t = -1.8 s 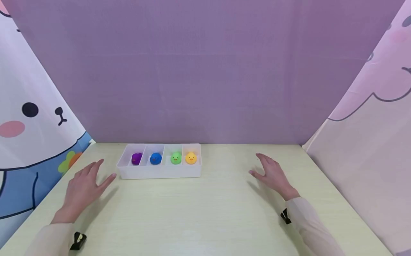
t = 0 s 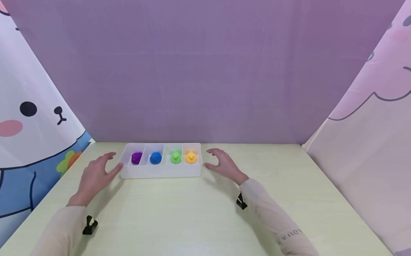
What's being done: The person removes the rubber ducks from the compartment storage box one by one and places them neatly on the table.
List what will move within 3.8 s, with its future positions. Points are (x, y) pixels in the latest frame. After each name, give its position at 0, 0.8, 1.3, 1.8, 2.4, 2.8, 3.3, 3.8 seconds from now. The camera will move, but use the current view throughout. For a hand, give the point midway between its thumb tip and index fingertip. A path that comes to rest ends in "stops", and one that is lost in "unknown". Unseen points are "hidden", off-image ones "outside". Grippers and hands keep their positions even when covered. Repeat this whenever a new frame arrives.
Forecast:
white compartment storage box: (161, 161) (161, 162) (162, 161) (162, 162) (165, 162) (169, 162) (175, 163) (183, 163)
yellow rubber duck: (191, 157) (191, 157) (191, 157) (191, 157) (194, 157) (198, 157) (203, 158) (210, 159)
green rubber duck: (176, 157) (176, 157) (176, 157) (176, 157) (179, 157) (183, 157) (189, 158) (196, 159)
blue rubber duck: (155, 158) (155, 158) (155, 158) (156, 158) (159, 158) (163, 159) (168, 159) (176, 159)
left hand: (116, 160) (122, 160) (123, 160) (123, 160) (126, 161) (130, 161) (137, 161) (145, 162)
right hand: (205, 158) (196, 157) (196, 158) (196, 158) (200, 158) (204, 158) (211, 159) (218, 159)

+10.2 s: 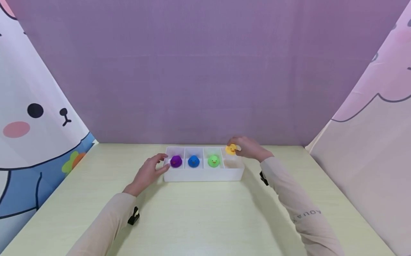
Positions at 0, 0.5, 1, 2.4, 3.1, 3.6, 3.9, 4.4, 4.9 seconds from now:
yellow rubber duck: (231, 149) (239, 148) (247, 151) (249, 168) stops
right hand: (230, 151) (238, 149) (246, 152) (248, 169) (248, 168) (250, 162) (247, 158) (238, 155) (228, 155)

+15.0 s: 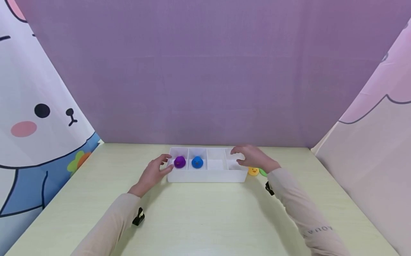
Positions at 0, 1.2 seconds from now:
right hand: (233, 158) (206, 157)

